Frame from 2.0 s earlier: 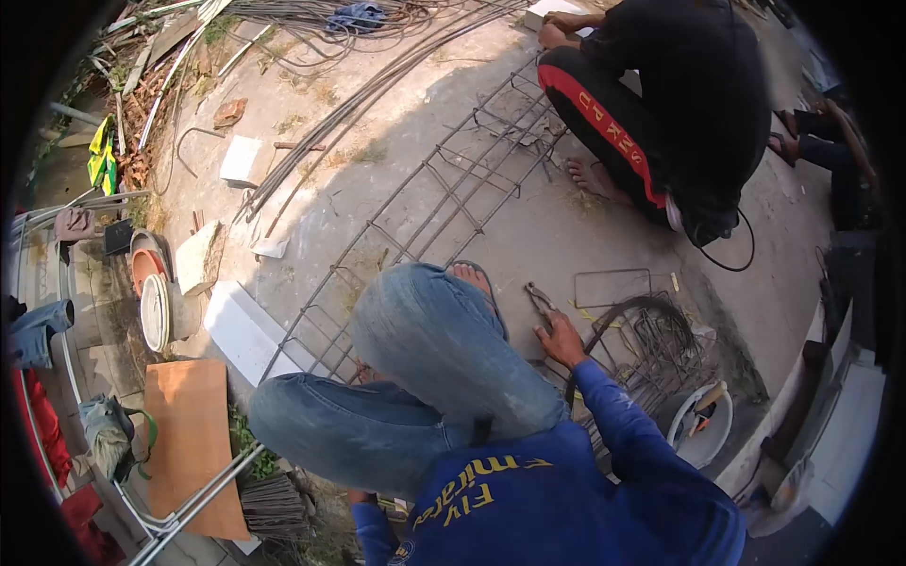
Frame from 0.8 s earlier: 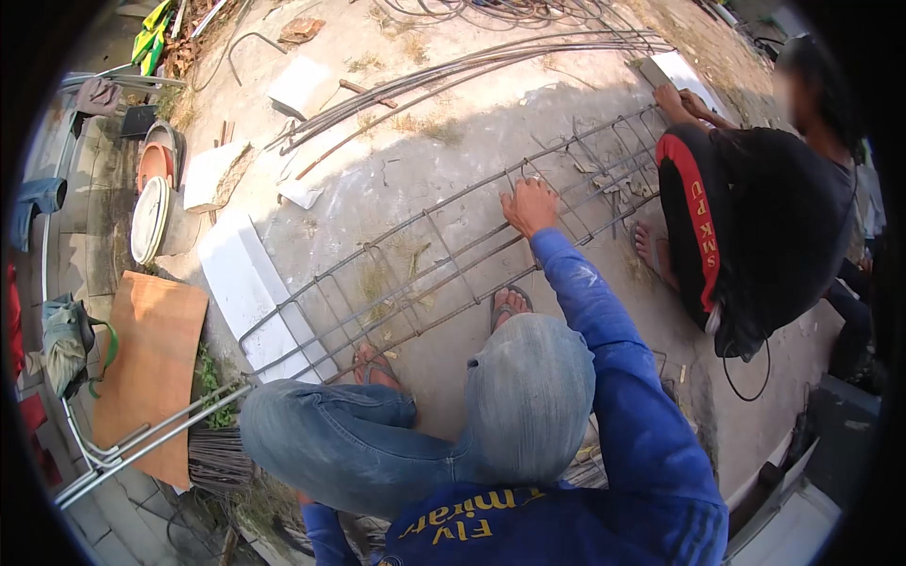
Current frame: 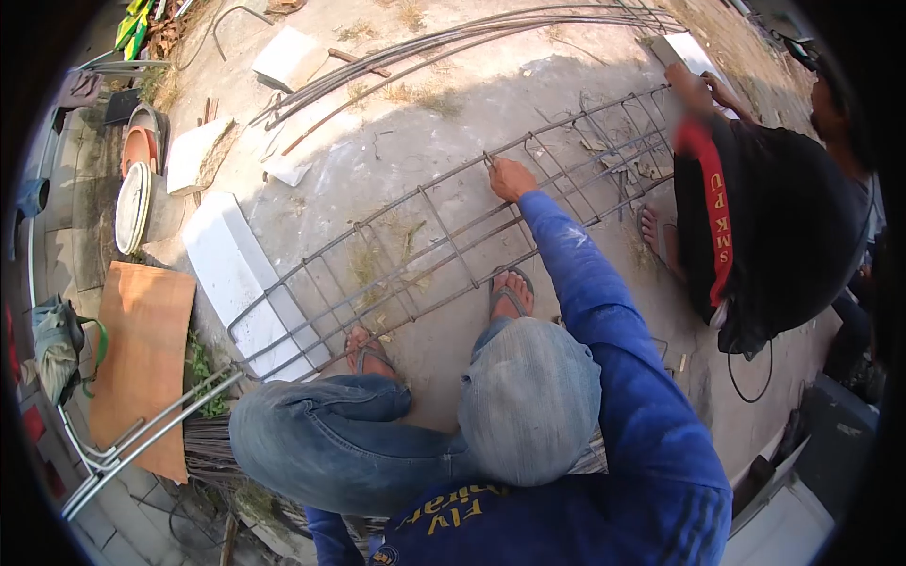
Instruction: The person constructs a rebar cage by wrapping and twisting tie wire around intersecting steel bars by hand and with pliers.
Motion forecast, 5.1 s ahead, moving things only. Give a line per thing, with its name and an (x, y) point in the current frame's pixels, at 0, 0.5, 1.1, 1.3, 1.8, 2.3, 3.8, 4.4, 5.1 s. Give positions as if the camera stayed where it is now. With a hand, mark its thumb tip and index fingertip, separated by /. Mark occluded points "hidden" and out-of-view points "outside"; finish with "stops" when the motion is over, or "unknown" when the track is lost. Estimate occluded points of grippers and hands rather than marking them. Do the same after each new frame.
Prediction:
coil of tie wire: (640, 430) (640, 430) (628, 403) (637, 412) (651, 457) (678, 454) (695, 426) (677, 467) (707, 525)
strand of tie wire: hidden hidden hidden hidden hidden (680, 426) hidden hidden (196, 168)
left hand: (325, 454)/(324, 449) (311, 431)/(311, 424) (299, 408)/(297, 395) (298, 416)/(298, 405) (150, 395)/(145, 363) (684, 564)/(713, 487) unknown
right hand: (491, 170)/(496, 169) (650, 276)/(648, 248) (626, 371)/(618, 373) (651, 377)/(640, 377) (725, 410)/(719, 402) (693, 411)/(694, 394) (617, 413)/(618, 408) (675, 382)/(679, 377) (291, 36)/(285, 44)

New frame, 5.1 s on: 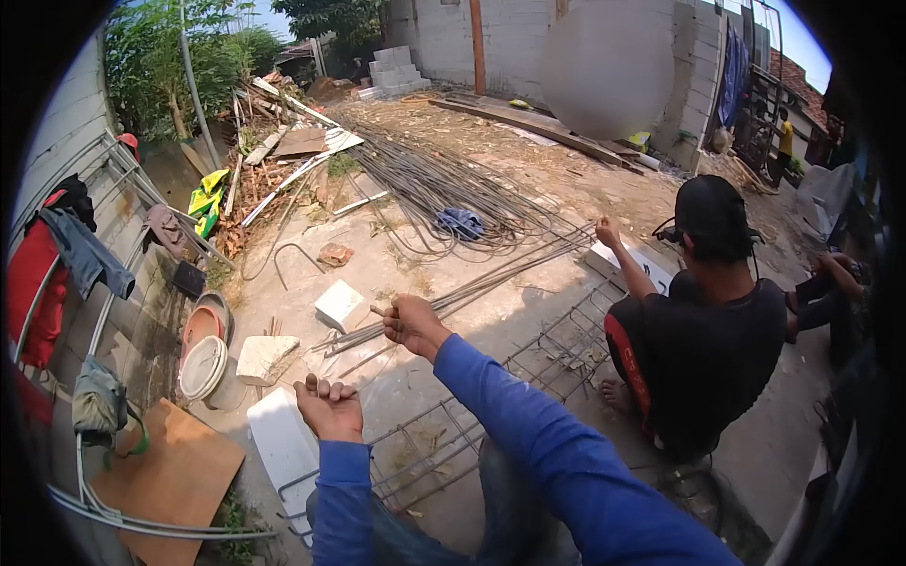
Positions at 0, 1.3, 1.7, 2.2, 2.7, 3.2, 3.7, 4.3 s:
strand of tie wire: (347, 347) (345, 394) (395, 353) (386, 371) (375, 368) (385, 363) (387, 352) (392, 345)
left hand: (293, 380)/(308, 375) (316, 360)/(337, 361) (397, 369)/(399, 367) (402, 382)/(401, 383) (401, 373)/(406, 377) (403, 375)/(411, 382) (403, 371)/(414, 380) (403, 363)/(411, 369)
right hand: (392, 301)/(389, 304) (360, 402)/(370, 392) (379, 312)/(376, 313) (362, 345)/(368, 365) (357, 332)/(352, 354) (371, 311)/(368, 339) (385, 314)/(374, 306) (393, 293)/(383, 283)

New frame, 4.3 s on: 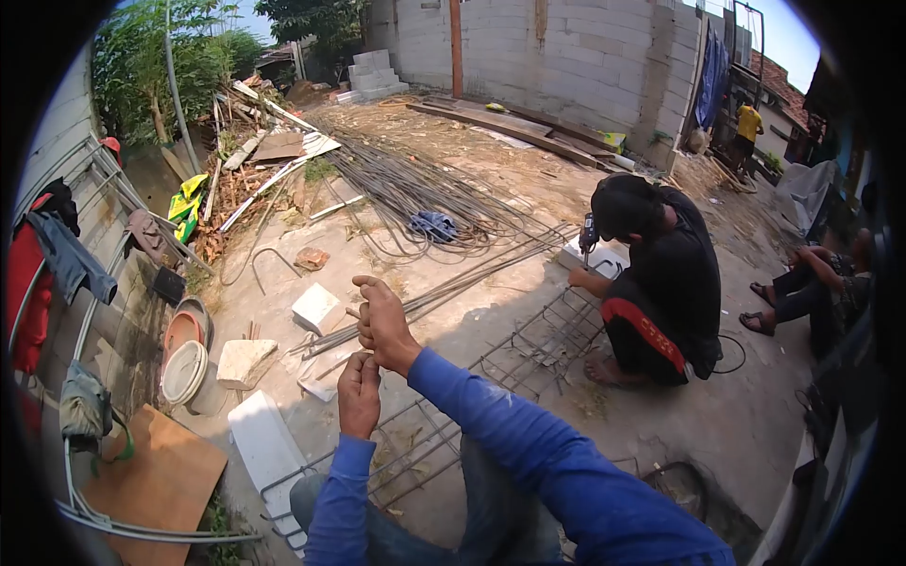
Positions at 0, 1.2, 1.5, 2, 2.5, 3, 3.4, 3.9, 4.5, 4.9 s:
strand of tie wire: (362, 340) (268, 418) (276, 411) (270, 441) (243, 453) (230, 430) (264, 407) (353, 326) (453, 369) (465, 347)
left hand: (373, 357)/(381, 363) (198, 404)/(203, 402) (194, 408)/(196, 402) (172, 431)/(170, 421) (112, 416)/(112, 408) (96, 400)/(93, 390) (172, 374)/(172, 364) (380, 331)/(379, 322) (437, 369)/(438, 364) (418, 400)/(411, 384)
right hand: (363, 290)/(354, 280) (308, 424)/(303, 427) (329, 407)/(328, 409) (345, 444)/(345, 450) (348, 457)/(353, 466) (316, 436)/(307, 433) (309, 432)/(302, 421) (409, 323)/(399, 316) (483, 365)/(473, 357) (488, 346)/(481, 341)

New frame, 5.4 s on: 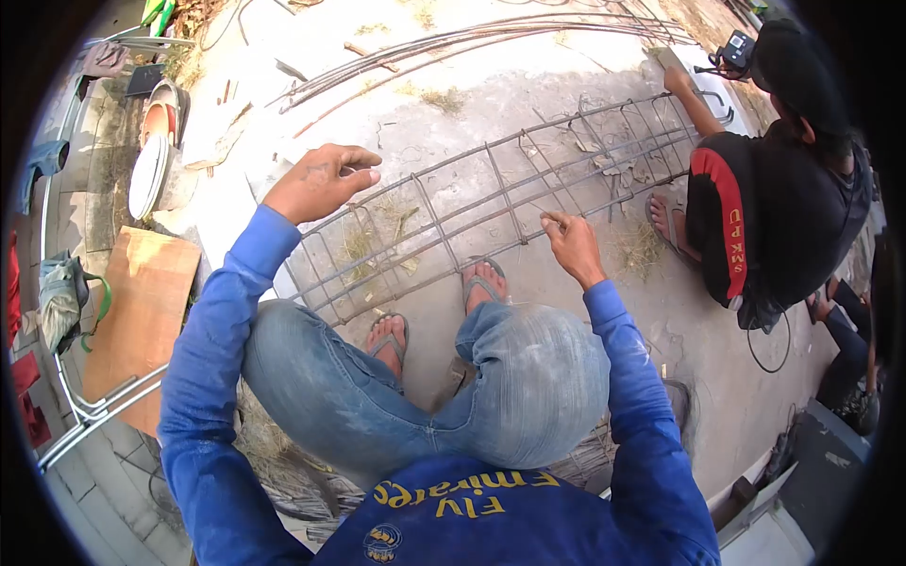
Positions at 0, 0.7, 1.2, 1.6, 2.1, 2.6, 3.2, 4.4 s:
strand of tie wire: (538, 214) (507, 211) (495, 134) (484, 134) (476, 142) (477, 147) (478, 146) (471, 146)
left hand: (378, 176)/(375, 163) (480, 156)/(482, 147) (480, 141)/(476, 157) (480, 143)/(476, 162) stops
right hand: (546, 224)/(548, 219) (514, 219)/(514, 213) (515, 121)/(512, 121) (483, 114)/(487, 118) (475, 129)/(477, 129) (481, 150)/(484, 145) (484, 146)/(486, 139) (468, 136)/(468, 131)

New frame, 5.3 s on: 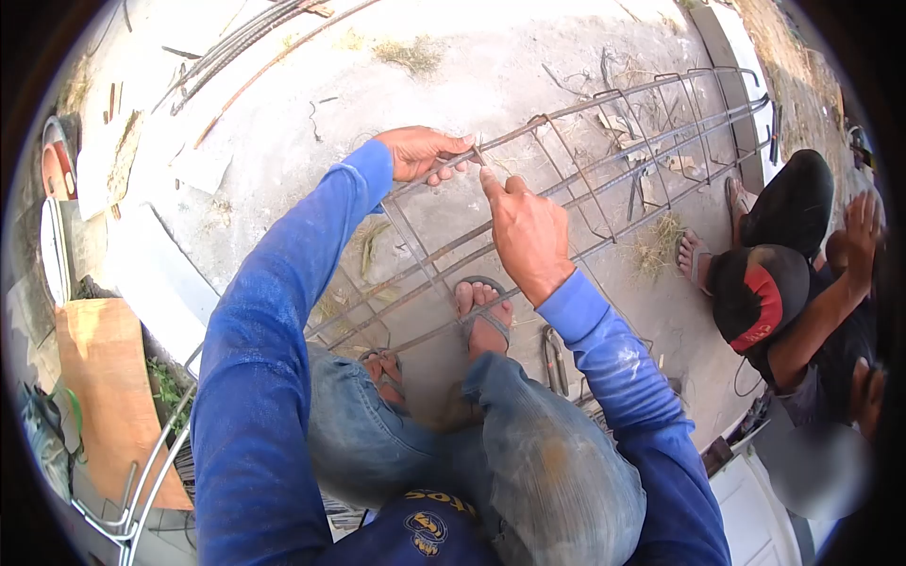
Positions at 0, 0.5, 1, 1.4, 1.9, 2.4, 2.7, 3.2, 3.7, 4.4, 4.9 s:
steel pliers: (553, 359) (553, 359) (553, 359) (553, 359) (553, 359) (553, 359) (553, 359) (553, 359) (553, 359) (552, 352) (595, 289)
strand of tie wire: (478, 158) (471, 168) (460, 166) (457, 162) (443, 112) (439, 104) (464, 105) (469, 113) (467, 131) (468, 123) (470, 124)
left hand: (474, 138)/(472, 159) (474, 136)/(464, 156) (474, 137)/(459, 153) (471, 139)/(464, 158) (479, 148)/(457, 158) (478, 146)/(467, 135) (474, 158)/(468, 145) (474, 157)/(467, 144) (478, 158)/(471, 149) (474, 156)/(465, 146) (477, 156)/(474, 143)
right hand: (503, 208)/(492, 171) (455, 223)/(460, 204) (439, 201)/(439, 202) (438, 206)/(442, 196) (418, 99)/(439, 104) (453, 96)/(457, 102) (485, 90)/(485, 98) (491, 134)/(484, 112) (473, 144)/(492, 141) (539, 371)/(561, 350) (606, 327)/(600, 289)

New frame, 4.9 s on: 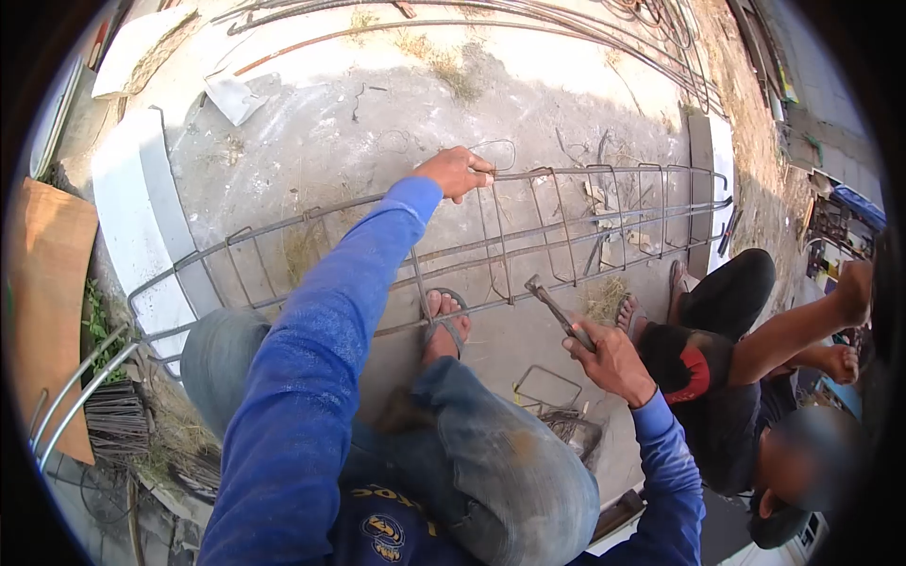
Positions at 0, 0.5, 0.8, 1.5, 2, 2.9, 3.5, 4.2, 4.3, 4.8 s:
steel pliers: (561, 314) (529, 130) (534, 125) (513, 146) (525, 151) (504, 145) (525, 156) (522, 148) (514, 140) (521, 150)
left hand: (492, 183)/(488, 172) (491, 183)/(492, 175) (489, 182)/(491, 174) (488, 182)/(488, 175) (489, 181)/(489, 175) (488, 186)/(488, 178) (479, 187)/(482, 174) (475, 168)/(482, 159) (479, 188)/(482, 178) (481, 187)/(479, 174)
right hand: (569, 343)/(568, 312) (562, 136)/(522, 118) (576, 131)/(532, 116) (548, 144)/(544, 141) (572, 175)/(567, 156) (539, 116)/(528, 118) (580, 176)/(573, 160) (567, 152)/(548, 123) (555, 136)/(535, 109) (532, 131)/(578, 149)

